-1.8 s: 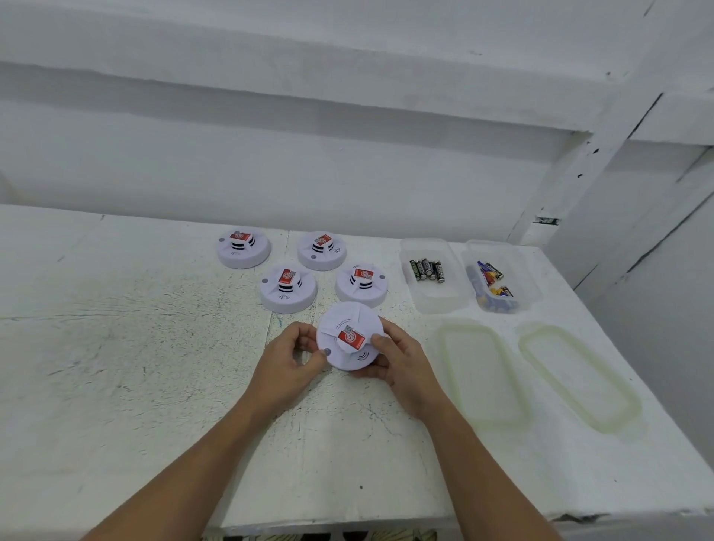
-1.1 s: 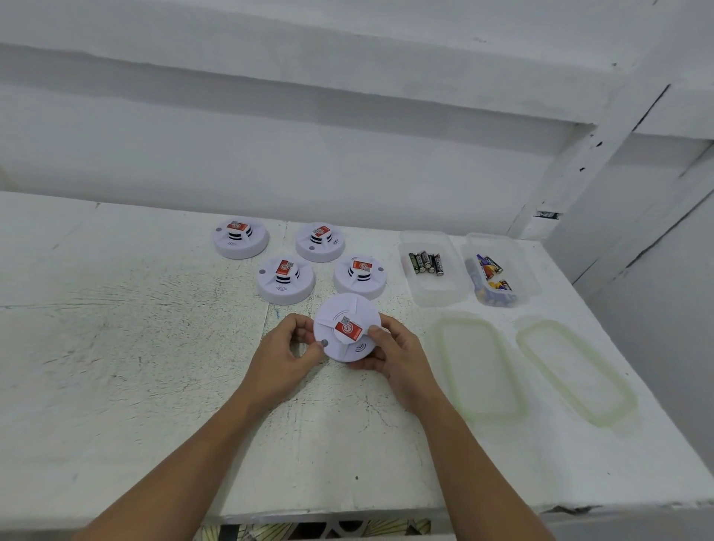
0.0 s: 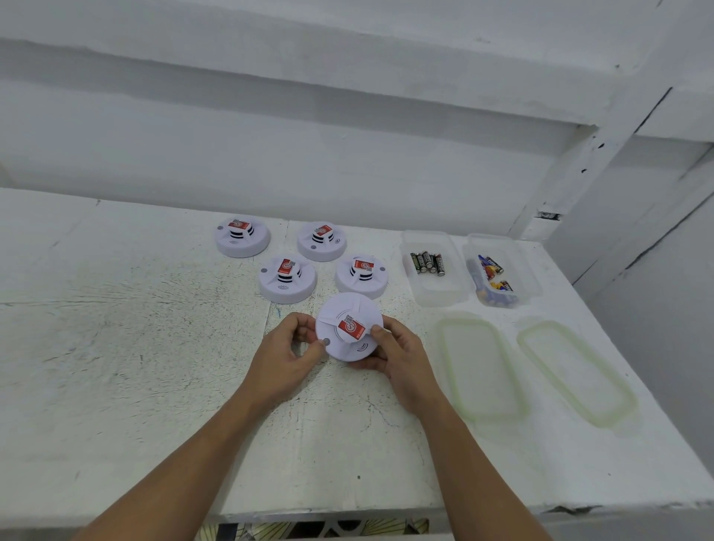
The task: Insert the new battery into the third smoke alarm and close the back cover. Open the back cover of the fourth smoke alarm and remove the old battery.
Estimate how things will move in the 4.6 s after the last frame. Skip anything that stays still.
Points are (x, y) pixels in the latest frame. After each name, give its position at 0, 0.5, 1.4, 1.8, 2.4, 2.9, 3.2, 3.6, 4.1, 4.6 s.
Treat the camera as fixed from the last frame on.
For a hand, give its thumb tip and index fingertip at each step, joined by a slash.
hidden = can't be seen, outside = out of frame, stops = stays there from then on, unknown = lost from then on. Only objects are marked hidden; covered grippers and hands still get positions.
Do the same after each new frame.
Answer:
white round smoke alarm: (349, 327) (350, 328) (349, 328) (350, 328) (351, 328) (349, 327) (325, 329) (218, 292) (194, 277) (196, 281)
left hand: (327, 340)/(322, 331) (328, 341)/(322, 331) (327, 341)/(323, 331) (327, 341)/(324, 332) (326, 342)/(323, 333) (326, 340)/(322, 328) (302, 320)/(298, 311) (189, 276)/(188, 273) (166, 258)/(171, 259) (181, 239)/(180, 251)
right hand: (374, 326)/(360, 318) (373, 328)/(359, 318) (370, 330)/(358, 315) (373, 332)/(359, 315) (376, 333)/(359, 316) (375, 334)/(359, 314) (347, 335)/(342, 323) (235, 289)/(239, 275) (205, 272)/(221, 280) (227, 258)/(226, 262)

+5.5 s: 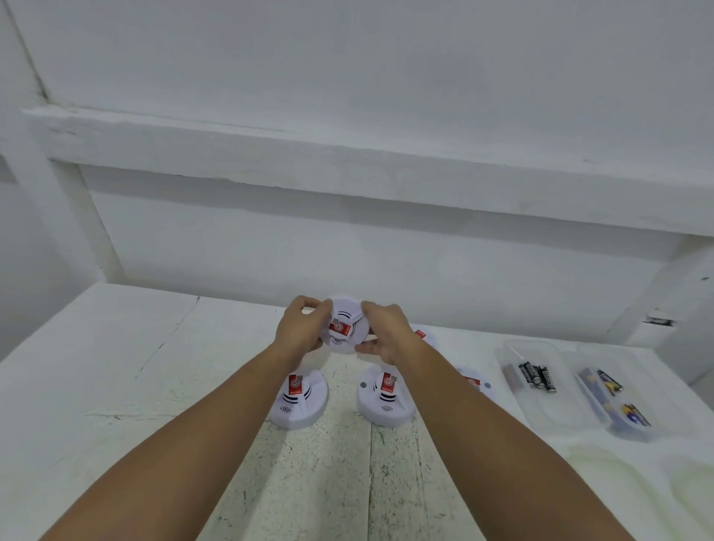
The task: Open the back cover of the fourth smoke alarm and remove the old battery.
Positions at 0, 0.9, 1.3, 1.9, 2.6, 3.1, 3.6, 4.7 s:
white round smoke alarm: (344, 323) (471, 477) (472, 509) (474, 514) (469, 513) (471, 515) (475, 516) (472, 522)
white plastic back cover: hidden hidden outside outside (531, 540) outside (559, 517) hidden
left hand: (329, 300)/(325, 307) (450, 490)/(449, 467) outside/(457, 479) outside/(474, 474) outside/(465, 471) outside/(463, 475) outside/(463, 476) outside/(474, 484)
right hand: (359, 306)/(359, 313) (505, 477)/(499, 475) (504, 520)/(489, 501) outside/(479, 510) (492, 531)/(463, 474) (496, 532)/(484, 518) (496, 486)/(513, 473) (477, 491)/(469, 494)

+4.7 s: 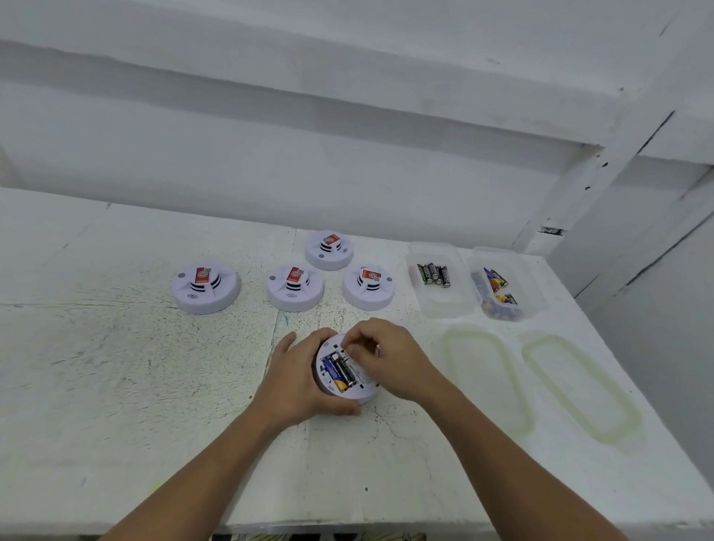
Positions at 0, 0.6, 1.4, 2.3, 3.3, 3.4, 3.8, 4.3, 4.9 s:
black and green battery: (345, 369) (384, 321) (429, 266) (425, 272) stops
right hand: (349, 343)/(343, 346) (334, 349)/(336, 350) (427, 262)/(432, 252) (431, 288)/(432, 280) (350, 370)/(340, 372) (348, 377)/(341, 378) (363, 373)/(353, 379) (360, 386)/(353, 376) (349, 371)/(345, 375)

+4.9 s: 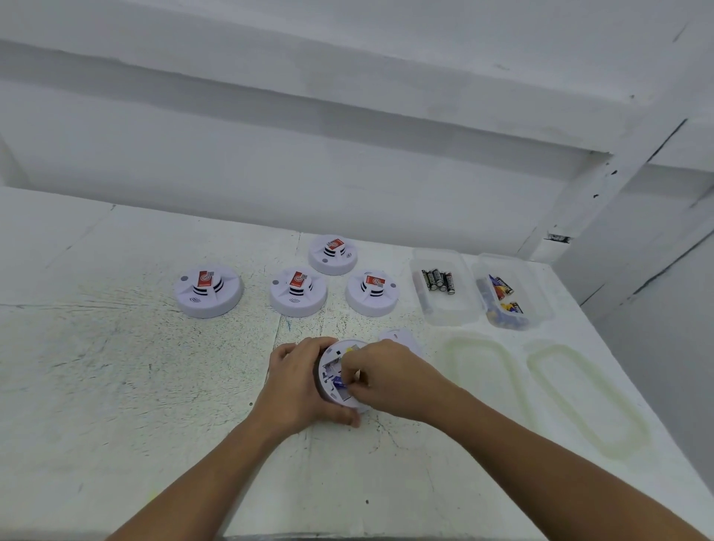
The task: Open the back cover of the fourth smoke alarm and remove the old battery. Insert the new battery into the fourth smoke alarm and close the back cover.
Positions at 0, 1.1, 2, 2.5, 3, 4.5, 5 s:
blue and yellow battery: (341, 383) (440, 302) (434, 298) stops
blue and yellow battery: hidden hidden hidden hidden (504, 279) (345, 377) (342, 381)
left hand: (365, 430)/(345, 346) (373, 421)/(349, 347) (372, 418)/(349, 346) (372, 418)/(351, 344) (373, 418)/(351, 345) (355, 406)/(350, 340) (344, 411)/(347, 337)
right hand: (352, 380)/(348, 384) (444, 297)/(449, 283) (488, 253)/(487, 255) (509, 293)/(493, 280) (503, 289)/(505, 278) (341, 384)/(343, 368) (351, 388)/(341, 378)

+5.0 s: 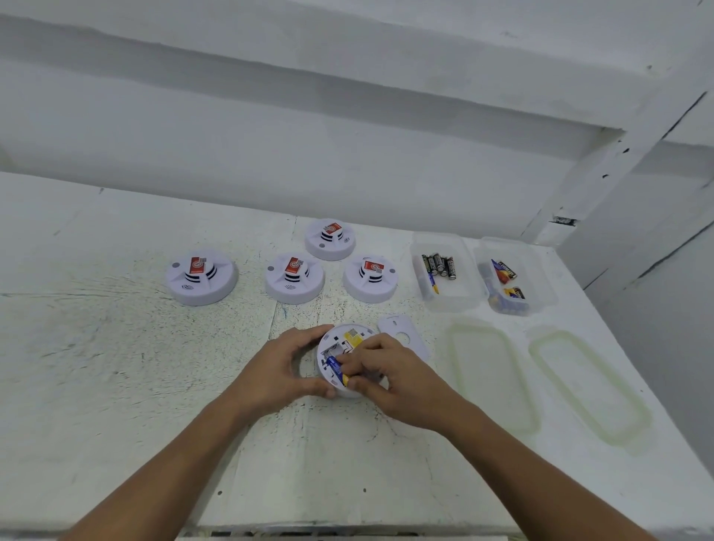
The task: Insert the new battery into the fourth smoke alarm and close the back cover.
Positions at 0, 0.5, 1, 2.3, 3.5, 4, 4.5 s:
white round smoke alarm: (348, 358) (348, 357) (348, 356) (364, 354) (366, 356) (362, 358) (358, 358)
red battery: hidden hidden hidden (506, 271) (447, 261) (362, 338) (353, 349)
left hand: (340, 401)/(343, 325) (343, 395)/(343, 323) (343, 394)/(343, 323) (360, 391)/(354, 324) (365, 390)/(354, 321) (370, 398)/(352, 312) (372, 393)/(351, 315)
right hand: (347, 378)/(337, 367) (348, 375)/(339, 365) (348, 376)/(338, 370) (511, 254)/(499, 255) (443, 256)/(439, 249) (354, 326)/(360, 322) (347, 340)/(349, 334)

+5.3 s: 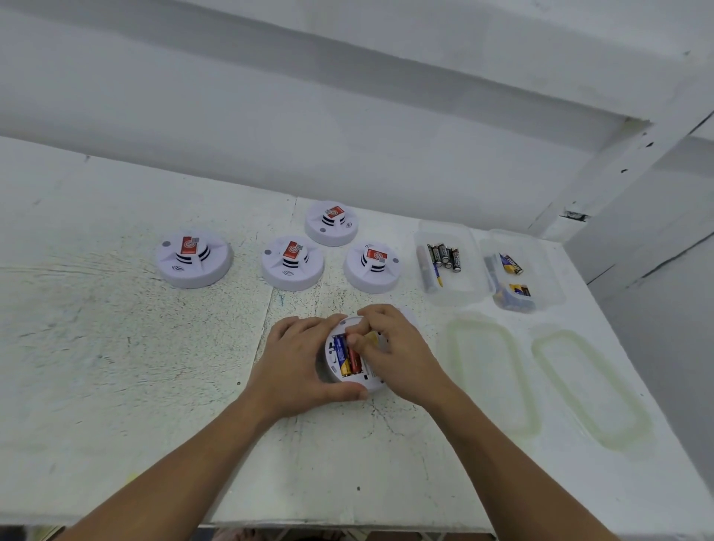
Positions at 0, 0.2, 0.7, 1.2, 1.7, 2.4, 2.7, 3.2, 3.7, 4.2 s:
white round smoke alarm: (358, 354) (357, 353) (357, 353) (357, 353) (357, 364) stops
white plastic back cover: (408, 319) (408, 319) (408, 319) (408, 319) (401, 328) (403, 325) (392, 325) (362, 365) stops
left hand: (372, 388)/(349, 316) (372, 390)/(351, 314) (371, 395)/(348, 317) (372, 396)/(349, 314) (365, 407)/(354, 321) (360, 416)/(350, 316) (356, 415)/(347, 325) (348, 411)/(344, 331) stops
right hand: (348, 336)/(350, 338) (348, 336)/(353, 329) (348, 331)/(356, 309) (347, 329)/(355, 306) (393, 336)/(407, 341) (396, 335)/(404, 333) (385, 338)/(391, 334) (373, 386)/(364, 370) (368, 379)/(362, 367) (367, 377)/(360, 368)

